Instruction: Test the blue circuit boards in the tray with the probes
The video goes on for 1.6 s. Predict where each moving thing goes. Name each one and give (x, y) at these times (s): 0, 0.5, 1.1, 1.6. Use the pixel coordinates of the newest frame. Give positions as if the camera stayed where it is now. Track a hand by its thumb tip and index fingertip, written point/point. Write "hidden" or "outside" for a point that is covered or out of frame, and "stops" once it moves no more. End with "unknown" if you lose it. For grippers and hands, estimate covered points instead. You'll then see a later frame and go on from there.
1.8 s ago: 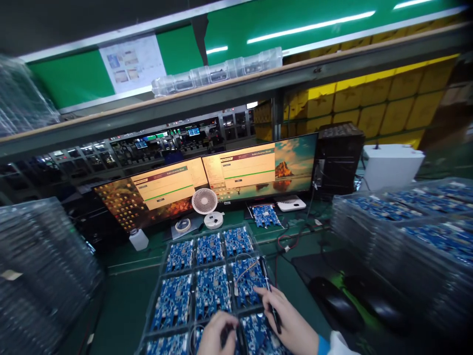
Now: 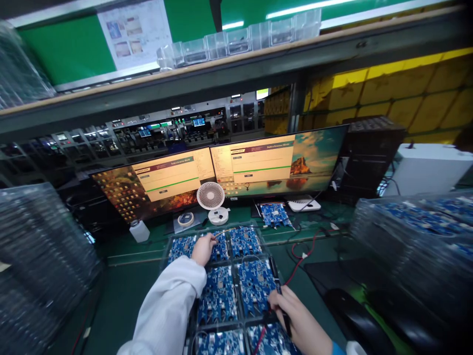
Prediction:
black marker pen: (281, 298) (279, 296) (287, 274) (312, 290)
red and black test cable: (262, 335) (258, 330) (248, 292) (242, 236)
left hand: (214, 242)/(217, 242) (216, 244)/(219, 246) (229, 302)/(232, 309) (211, 231)/(217, 231)
right hand: (279, 305)/(275, 314) (277, 305)/(273, 313) (277, 282)/(272, 287) (296, 298)/(293, 294)

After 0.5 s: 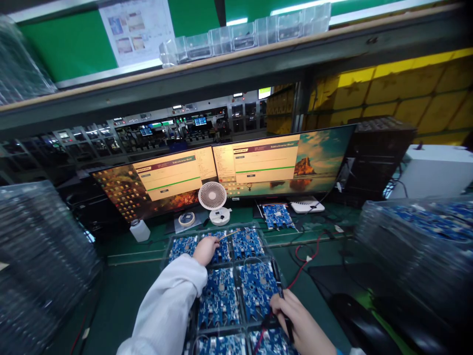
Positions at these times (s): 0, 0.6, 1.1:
black marker pen: (282, 301) (291, 279) (317, 295)
red and black test cable: (261, 336) (250, 297) (244, 237)
left hand: (217, 245)/(220, 247) (232, 306)/(234, 314) (213, 232)/(218, 232)
right hand: (280, 309)/(276, 318) (281, 286)/(276, 292) (300, 303)/(297, 299)

